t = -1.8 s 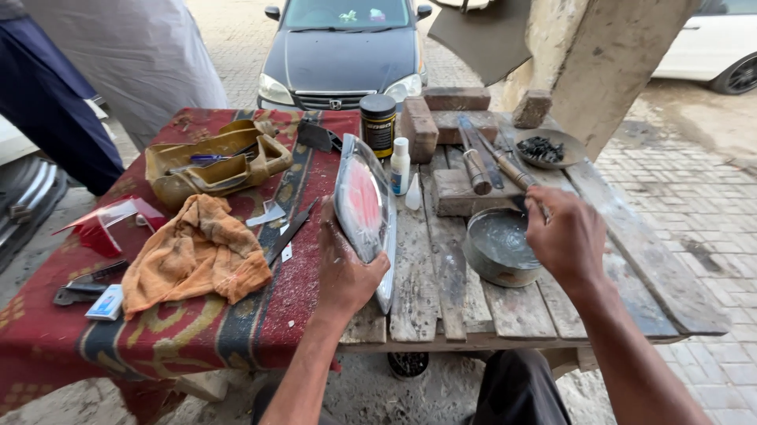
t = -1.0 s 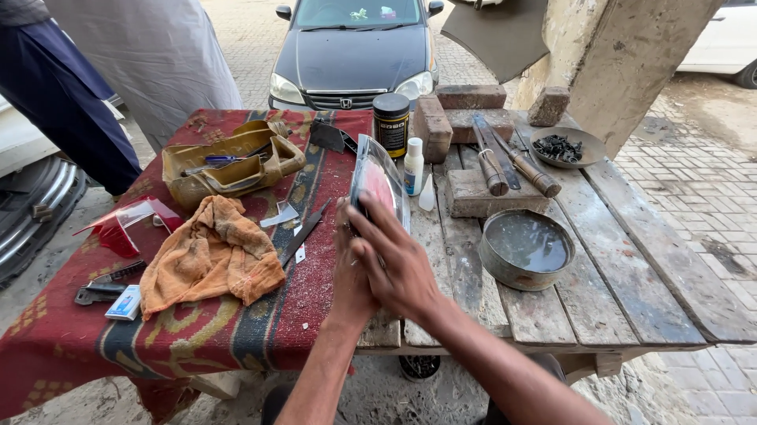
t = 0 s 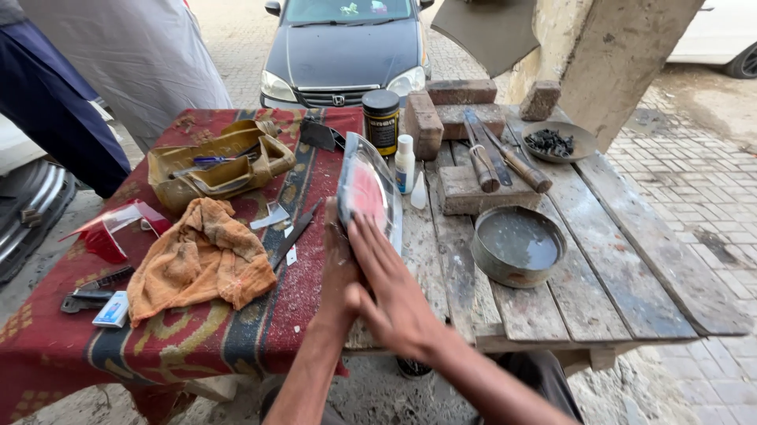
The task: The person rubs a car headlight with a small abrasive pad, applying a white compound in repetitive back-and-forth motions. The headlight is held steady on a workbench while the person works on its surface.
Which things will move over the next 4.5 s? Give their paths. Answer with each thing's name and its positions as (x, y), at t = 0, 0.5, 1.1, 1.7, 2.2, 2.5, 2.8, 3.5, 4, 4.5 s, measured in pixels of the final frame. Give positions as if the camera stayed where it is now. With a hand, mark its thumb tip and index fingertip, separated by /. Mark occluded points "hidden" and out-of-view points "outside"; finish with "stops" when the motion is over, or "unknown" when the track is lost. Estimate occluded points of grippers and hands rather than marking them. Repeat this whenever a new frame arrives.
small black abrasive pad: (357, 228) (358, 228) (359, 228) (357, 226) (350, 192) (359, 198) (360, 196) (356, 212) (347, 227) (354, 197)
left hand: (383, 258)/(349, 210) (398, 256)/(362, 201) (396, 266)/(342, 209) (396, 251)/(361, 202) (390, 252)/(354, 202) (393, 257)/(357, 208) (388, 255)/(348, 210) (391, 258)/(361, 211) (353, 269)/(361, 224) (377, 285)/(371, 242)
right hand: (344, 292)/(347, 226) (344, 193)/(338, 163) (353, 286)/(349, 226) (346, 282)/(347, 221) (348, 222)/(343, 180) (352, 231)/(353, 191) (360, 238)/(357, 193) (352, 257)/(354, 203) (339, 280)/(337, 226) (349, 228)/(343, 183)

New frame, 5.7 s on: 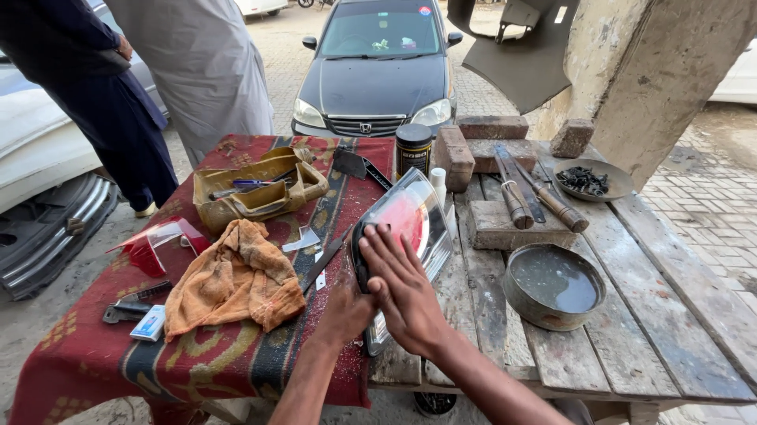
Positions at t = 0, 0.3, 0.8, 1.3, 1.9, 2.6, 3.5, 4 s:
small black abrasive pad: (368, 242) (363, 243) (372, 239) (381, 228) (368, 226) (362, 226) (370, 230) (374, 232)
left hand: (395, 292)/(396, 276) (408, 287)/(402, 277) (393, 296)/(384, 269) (402, 289)/(390, 275) (412, 282)/(399, 285) (398, 294)/(386, 274) (399, 286)/(388, 261) (399, 295)/(390, 242)
right hand: (372, 280)/(359, 239) (365, 287)/(351, 247) (370, 276)/(363, 228) (387, 250)/(374, 215) (373, 252)/(358, 217) (374, 239)/(356, 214) (367, 239)/(357, 215) (375, 264)/(365, 221)

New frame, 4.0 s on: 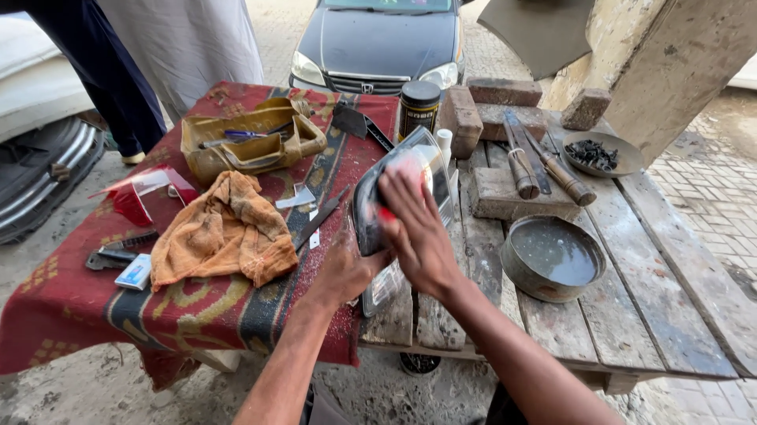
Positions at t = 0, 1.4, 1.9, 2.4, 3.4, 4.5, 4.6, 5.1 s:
clear and red car light: (400, 210) (401, 207) (398, 205) (402, 207) (407, 199) (407, 204) (410, 197) (403, 206)
small black abrasive pad: (386, 191) (375, 210) (394, 198) (391, 182) (375, 205) (390, 192) (383, 206) (384, 223)
left hand: (407, 258)/(400, 203) (398, 256)/(400, 232) (403, 249)/(382, 192) (407, 253)/(381, 181) (398, 249)/(394, 195) (414, 248)/(408, 209) (404, 253)/(402, 214) (402, 244)/(374, 188)
right hand: (385, 225)/(376, 179) (373, 257)/(367, 203) (386, 233)/(391, 187) (382, 215)/(385, 169) (378, 245)/(370, 193) (395, 220)/(385, 179) (382, 245)/(374, 194) (388, 268)/(388, 221)

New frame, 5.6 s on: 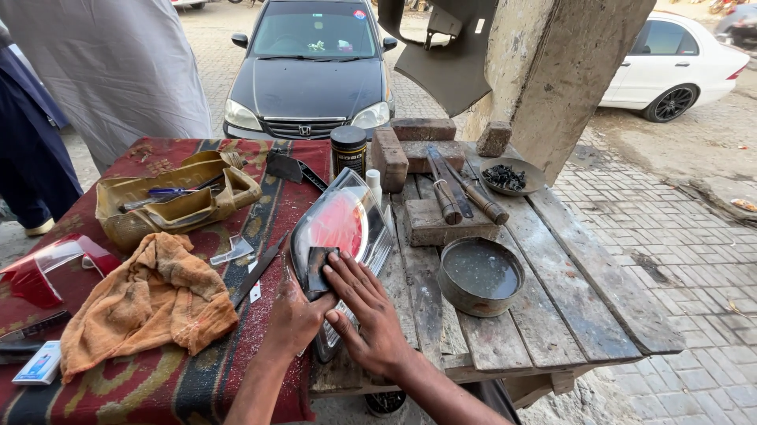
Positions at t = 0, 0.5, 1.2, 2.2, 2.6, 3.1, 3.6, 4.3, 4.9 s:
small black abrasive pad: (322, 269) (322, 268) (323, 268) (325, 269) (327, 268) (325, 268) (327, 268) (328, 243) (329, 229)
left hand: (343, 288)/(308, 232) (339, 296)/(337, 263) (337, 294)/(327, 271) (341, 295)/(333, 265) (340, 304)/(346, 293) (340, 298)/(340, 283) (343, 294)/(330, 257) (335, 289)/(323, 277) (325, 306)/(322, 307)
right hand: (329, 313)/(325, 268) (332, 309)/(326, 266) (335, 307)/(328, 267) (340, 303)/(329, 266) (342, 303)/(332, 266) (339, 304)/(330, 266) (341, 304)/(332, 266) (335, 288)/(332, 238) (317, 288)/(327, 223)

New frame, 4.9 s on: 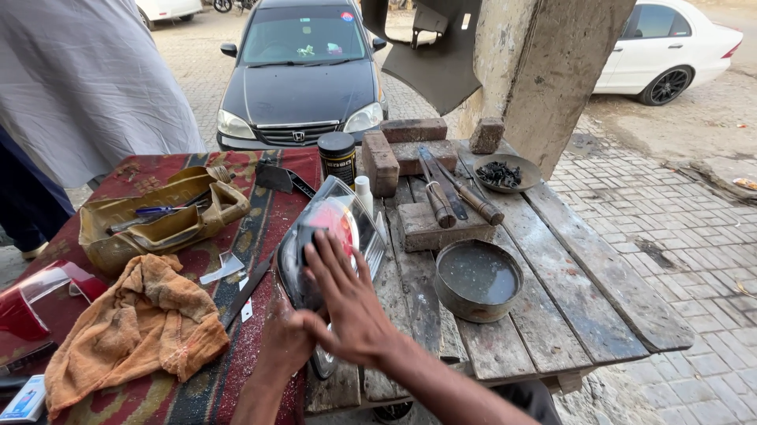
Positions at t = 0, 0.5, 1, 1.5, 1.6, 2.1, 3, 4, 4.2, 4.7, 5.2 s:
small black abrasive pad: (311, 250) (315, 241) (302, 224) (299, 263) (322, 224) (309, 269) (292, 265) (308, 233) (296, 250) (289, 270) (301, 262)
left hand: (319, 324)/(315, 325) (323, 317)/(317, 322) (340, 299)/(320, 269) (328, 302)/(335, 321) (335, 310)/(340, 305) (347, 314)/(314, 255) (340, 289)/(329, 273) (340, 290)/(319, 255) (323, 297)/(329, 289) (328, 284)/(328, 262) (315, 310)/(316, 256)
right hand: (299, 315)/(310, 243) (291, 303)/(315, 230) (289, 266)/(300, 217) (303, 307)/(303, 243) (308, 267)/(320, 215) (304, 332)/(308, 261) (291, 309)/(293, 247) (298, 273)/(309, 219) (293, 297)/(296, 243) (285, 322)/(287, 263) (302, 305)/(305, 246)

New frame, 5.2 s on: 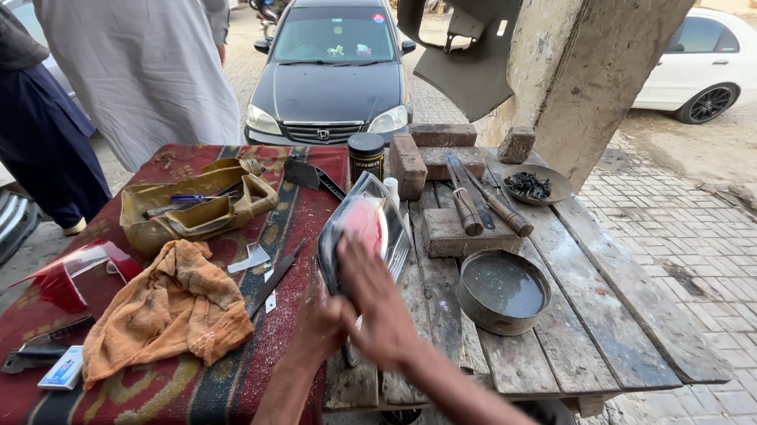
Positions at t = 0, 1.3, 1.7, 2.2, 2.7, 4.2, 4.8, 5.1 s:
small black abrasive pad: (338, 257) (332, 263) (351, 229) (341, 268) (333, 237) (347, 248) (352, 230) (352, 227)
left hand: (344, 305)/(347, 252) (359, 282)/(356, 256) (378, 290)/(345, 240) (383, 301)/(330, 240) (380, 278)/(351, 233) (375, 284)/(342, 233) (376, 289)/(331, 237) (380, 278)/(335, 225)
right hand: (338, 299)/(341, 242) (335, 304)/(333, 254) (349, 254)/(346, 215) (349, 313)/(335, 265) (336, 270)/(328, 235) (339, 286)/(349, 234) (337, 271)/(350, 222) (344, 258)/(349, 217)

